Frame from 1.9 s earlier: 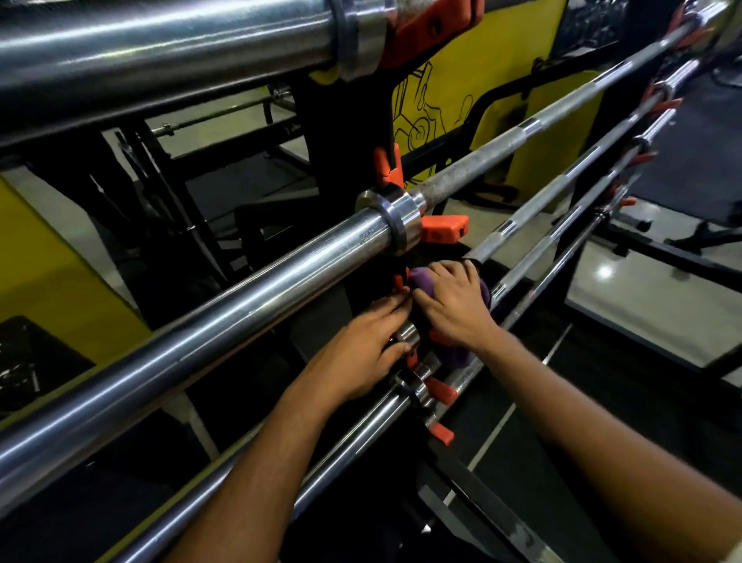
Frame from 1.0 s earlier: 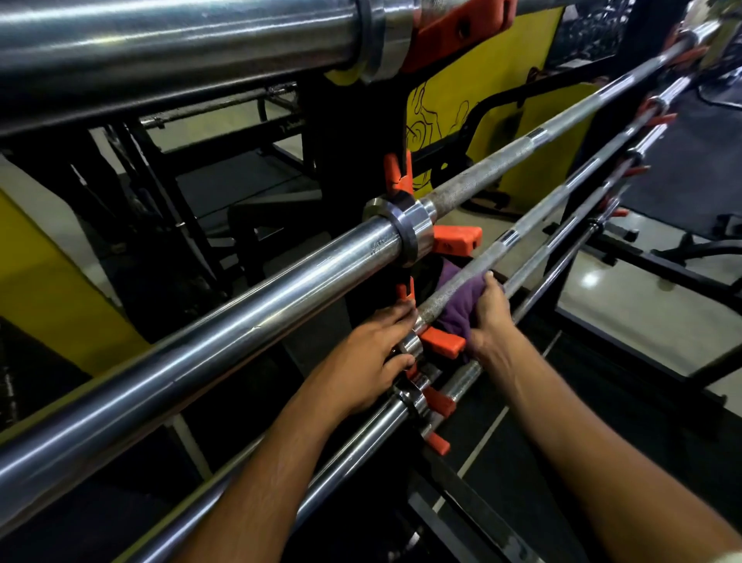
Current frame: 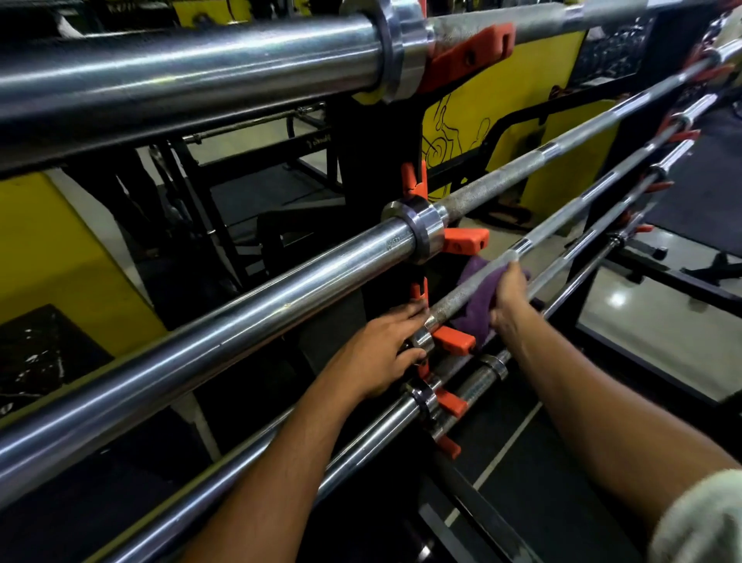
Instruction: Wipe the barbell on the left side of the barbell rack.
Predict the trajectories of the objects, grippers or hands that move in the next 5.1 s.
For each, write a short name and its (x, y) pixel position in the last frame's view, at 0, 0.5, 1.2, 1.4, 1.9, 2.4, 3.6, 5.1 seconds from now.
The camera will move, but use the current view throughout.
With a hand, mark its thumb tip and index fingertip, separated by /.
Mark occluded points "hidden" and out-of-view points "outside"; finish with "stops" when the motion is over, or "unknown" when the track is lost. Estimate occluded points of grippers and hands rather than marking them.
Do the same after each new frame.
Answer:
purple cleaning cloth: (479, 302) (479, 331) (484, 392) (474, 338) (454, 335) (441, 354) (395, 415) (350, 413)
left hand: (424, 349)/(431, 302) (403, 373)/(408, 317) (391, 376)/(403, 323) (379, 396)/(392, 340) (366, 401)/(371, 361) (369, 396)/(376, 349) (367, 394)/(376, 346) (234, 508)/(236, 440)
right hand: (504, 264)/(478, 274) (439, 343)/(438, 306) (456, 360)/(445, 344) (453, 334)/(450, 292) (368, 324)/(368, 312) (414, 378)/(404, 331) (412, 345)/(390, 344) (342, 418)/(338, 371)

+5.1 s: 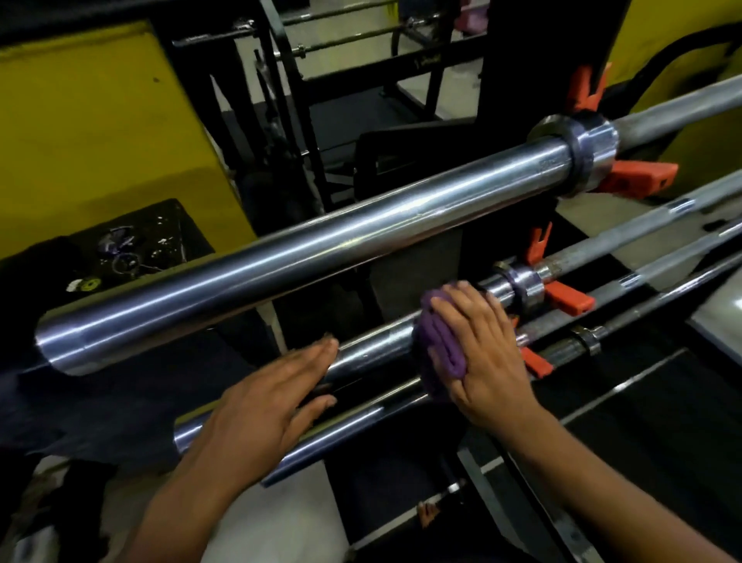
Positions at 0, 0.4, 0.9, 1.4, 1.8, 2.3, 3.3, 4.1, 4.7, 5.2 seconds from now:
purple cleaning cloth: (441, 344) (412, 373) (463, 507) (385, 386) (388, 372) (392, 367) (479, 406) (195, 417) (141, 487) outside
left hand: (329, 397)/(333, 341) (333, 404)/(334, 331) (425, 460)/(405, 446) (347, 344)/(348, 307) (257, 400)/(268, 355) (259, 398)/(266, 360) (271, 414)/(298, 357) (183, 327)/(230, 265) (169, 355)/(218, 312) outside/(242, 549)
right hand: (432, 347)/(435, 301) (376, 334)/(366, 328) (455, 394)/(433, 409) (386, 311)/(407, 271) (323, 345)/(360, 344) (330, 332)/(368, 336) (505, 400)/(509, 371) (175, 444)/(196, 395) (129, 510)/(135, 458) outside/(313, 526)

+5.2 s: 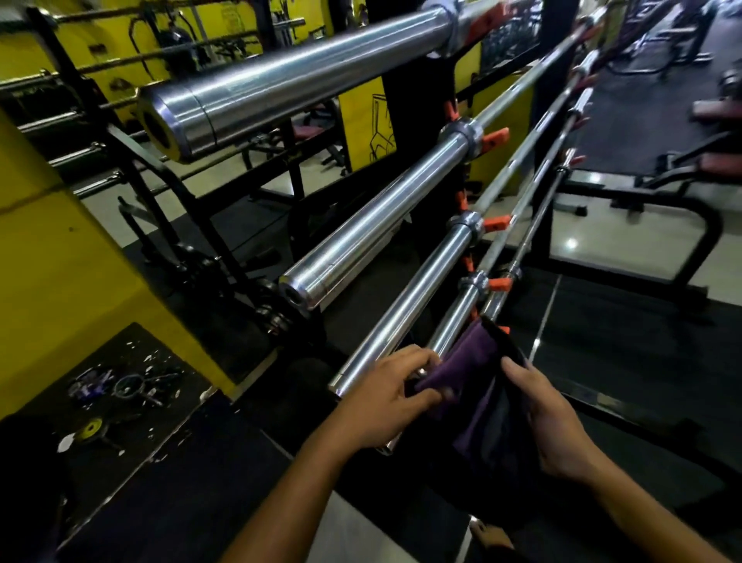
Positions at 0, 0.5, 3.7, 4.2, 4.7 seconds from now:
purple cleaning cloth: (478, 412) (455, 384) hidden (368, 358) hidden
left hand: (450, 390)/(445, 381) (472, 348)/(461, 350) (361, 252)/(376, 203) (359, 246)/(373, 201) (357, 242)/(367, 197)
right hand: (500, 361)/(472, 346) (526, 411)/(518, 402) unknown

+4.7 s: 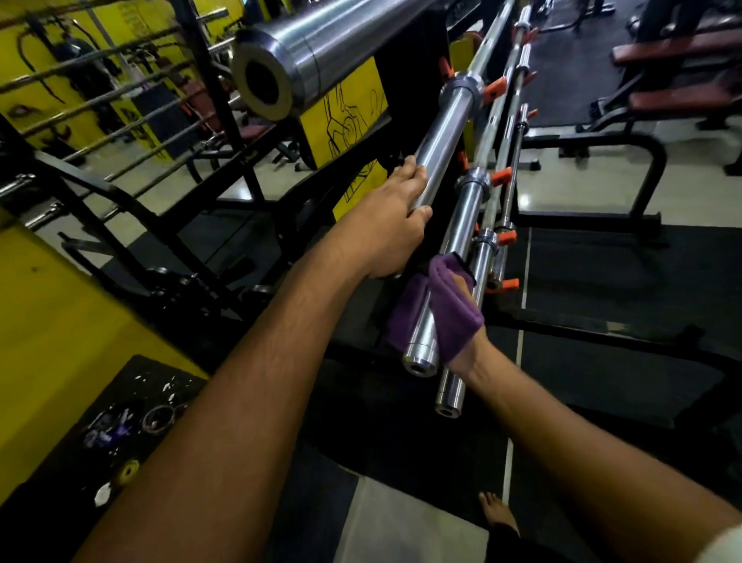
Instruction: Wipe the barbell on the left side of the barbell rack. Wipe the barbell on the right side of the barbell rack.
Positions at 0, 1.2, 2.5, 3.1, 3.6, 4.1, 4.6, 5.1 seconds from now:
purple cleaning cloth: hidden (656, 435) outside outside outside outside (706, 96) (639, 63)
left hand: (427, 200)/(422, 155) (641, 433)/(662, 410) outside outside outside (702, 174)/(689, 173) (634, 122)/(622, 119) (622, 74)/(609, 58)

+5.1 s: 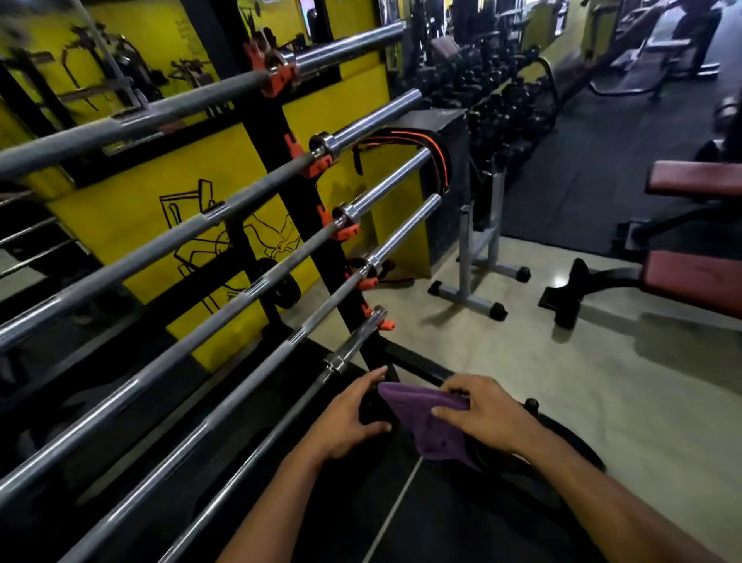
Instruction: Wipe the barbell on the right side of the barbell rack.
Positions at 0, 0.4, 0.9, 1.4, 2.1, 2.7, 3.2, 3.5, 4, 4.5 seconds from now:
purple cleaning cloth: (427, 420) (404, 321) (396, 248) (419, 195) (437, 211) (430, 204) (438, 204) (437, 203) (435, 209) (419, 218)
left hand: (390, 428)/(388, 370) (379, 310)/(383, 307) (368, 214)/(372, 200) (389, 177)/(391, 159) (403, 183)/(409, 163) stops
right hand: (434, 410)/(438, 405) (415, 316)/(417, 305) (394, 218)/(392, 221) (415, 172)/(418, 176) (437, 188)/(443, 189) (418, 201)/(422, 194) (412, 207)/(414, 207) (406, 207)/(410, 208) (404, 208)/(410, 210) (393, 232)/(392, 227)

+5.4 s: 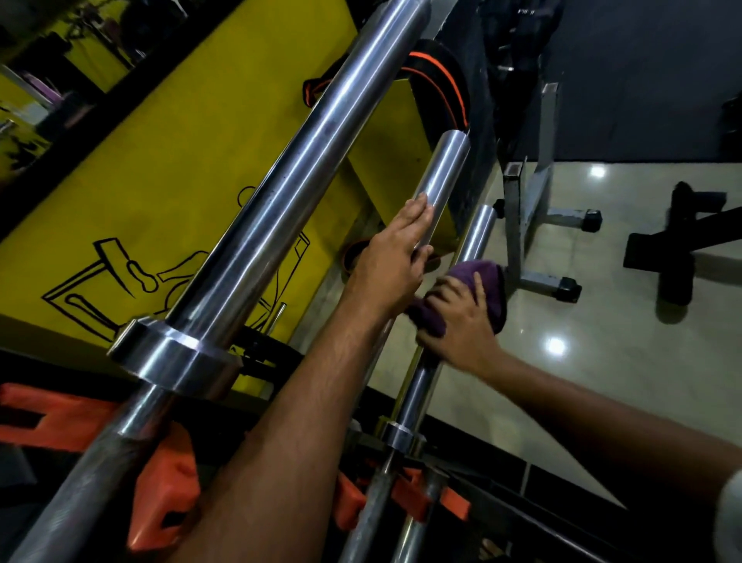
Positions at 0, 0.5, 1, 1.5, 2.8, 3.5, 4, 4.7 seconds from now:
purple cleaning cloth: (466, 297) (458, 313) (453, 339) (434, 374) (553, 333) (475, 247) (475, 227) (477, 269)
left hand: (426, 245)/(428, 200) (419, 281)/(414, 227) (393, 335)/(391, 270) (395, 335)/(392, 269) (451, 229)/(437, 175) (434, 235)/(431, 180) (434, 237)/(430, 180) (433, 239)/(433, 187)
right hand: (418, 334)/(424, 308) (416, 371)/(414, 341) (385, 383)/(391, 363) (412, 426)/(396, 398) (625, 303)/(571, 299) (459, 234)/(450, 246) (459, 205)/(474, 219) (478, 246)/(470, 259)

